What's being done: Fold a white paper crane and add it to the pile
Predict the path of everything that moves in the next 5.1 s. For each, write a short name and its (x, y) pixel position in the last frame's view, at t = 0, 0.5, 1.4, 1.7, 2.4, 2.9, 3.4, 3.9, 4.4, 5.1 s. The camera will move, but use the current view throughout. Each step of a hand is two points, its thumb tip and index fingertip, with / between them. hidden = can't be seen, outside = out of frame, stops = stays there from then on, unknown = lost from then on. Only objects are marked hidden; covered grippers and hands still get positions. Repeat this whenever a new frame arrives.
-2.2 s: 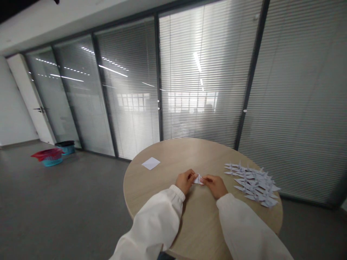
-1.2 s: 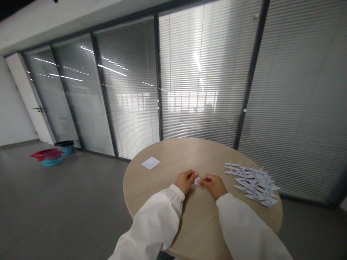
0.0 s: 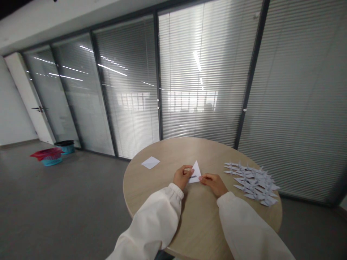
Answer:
left hand: (195, 170)/(194, 169) (197, 172)/(202, 175) (186, 164)/(193, 171) (186, 163)/(190, 169) (193, 168)/(191, 161) (196, 173)/(196, 164) (197, 173)/(192, 160) (195, 171)/(193, 165) (193, 170)/(191, 168) (191, 167)/(194, 169)
right hand: (201, 178)/(201, 183) (201, 177)/(200, 180) (202, 176)/(202, 179) (203, 176)/(204, 180) (209, 170)/(209, 167) (207, 171)/(206, 166) (206, 172)/(207, 165) (206, 173)/(206, 170) (210, 169)/(207, 170) (204, 176)/(202, 173)

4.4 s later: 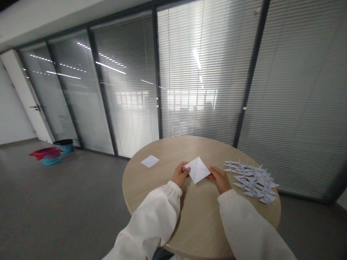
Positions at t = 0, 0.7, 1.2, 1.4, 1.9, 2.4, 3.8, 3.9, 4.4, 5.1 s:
left hand: (192, 169)/(191, 166) (190, 165)/(193, 167) (198, 173)/(196, 169) (196, 171)/(194, 168) (187, 163)/(184, 162) (198, 174)/(197, 162) (188, 164)/(193, 166) (188, 163)/(193, 167) (194, 168)/(196, 168) (195, 171)/(196, 169)
right hand: (209, 168)/(206, 168) (204, 175)/(202, 172) (202, 174)/(201, 173) (202, 173)/(202, 174) (205, 171)/(205, 170) (206, 171)/(204, 172) (204, 172)/(201, 173) (204, 173)/(201, 174) (204, 175)/(204, 172) (206, 174)/(204, 171)

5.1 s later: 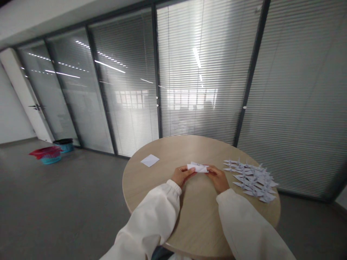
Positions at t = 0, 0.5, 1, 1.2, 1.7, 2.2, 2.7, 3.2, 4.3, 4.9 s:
white origami paper: (198, 168) (198, 169) (199, 173) stops
left hand: (194, 170)/(196, 168) (195, 171)/(192, 168) (198, 174)/(194, 165) (198, 173)/(196, 168) (198, 173)/(196, 171) (199, 176)/(196, 171) (197, 172)/(193, 167) (192, 167)/(193, 169) (198, 172)/(197, 173) (197, 171)/(197, 173)
right hand: (205, 173)/(204, 170) (200, 175)/(203, 161) (201, 173)/(202, 166) (201, 173)/(202, 166) (201, 173)/(201, 169) (201, 173)/(200, 172) (202, 173)/(201, 172) (201, 174)/(201, 173) (201, 174)/(199, 175) (201, 174)/(199, 176)

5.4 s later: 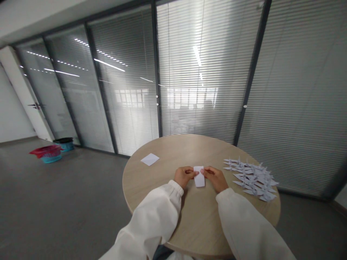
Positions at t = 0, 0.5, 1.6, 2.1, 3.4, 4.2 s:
white origami paper: (199, 176) (200, 177) (198, 174) (197, 174) (199, 172) (199, 169)
left hand: (199, 173)/(198, 173) (199, 174)/(198, 174) (197, 169)/(196, 170) (194, 166)/(195, 169) (201, 175)/(199, 179) (200, 173)/(197, 179)

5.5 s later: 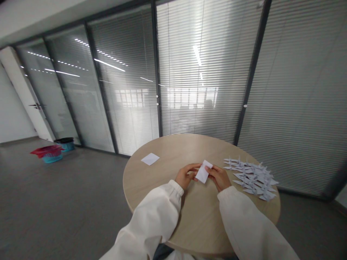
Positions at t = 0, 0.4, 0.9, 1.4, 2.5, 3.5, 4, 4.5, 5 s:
left hand: (199, 173)/(202, 165) (200, 174)/(201, 174) (200, 174)/(196, 173) (200, 175)/(196, 170) (200, 173)/(200, 173) (199, 172)/(195, 163) (197, 170)/(195, 165) (198, 170)/(199, 173) (197, 169)/(198, 174)

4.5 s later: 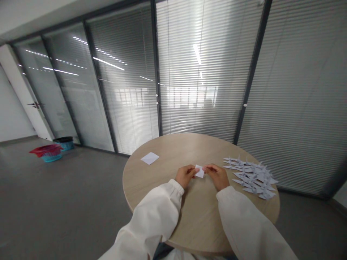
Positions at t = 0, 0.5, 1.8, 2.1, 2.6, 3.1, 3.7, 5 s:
right hand: (205, 168)/(204, 169) (204, 169)/(203, 170) (202, 170)/(200, 172) (201, 170)/(200, 172) (200, 173)/(200, 175) (206, 166)/(205, 169) (203, 170)/(201, 170) (203, 170)/(204, 175)

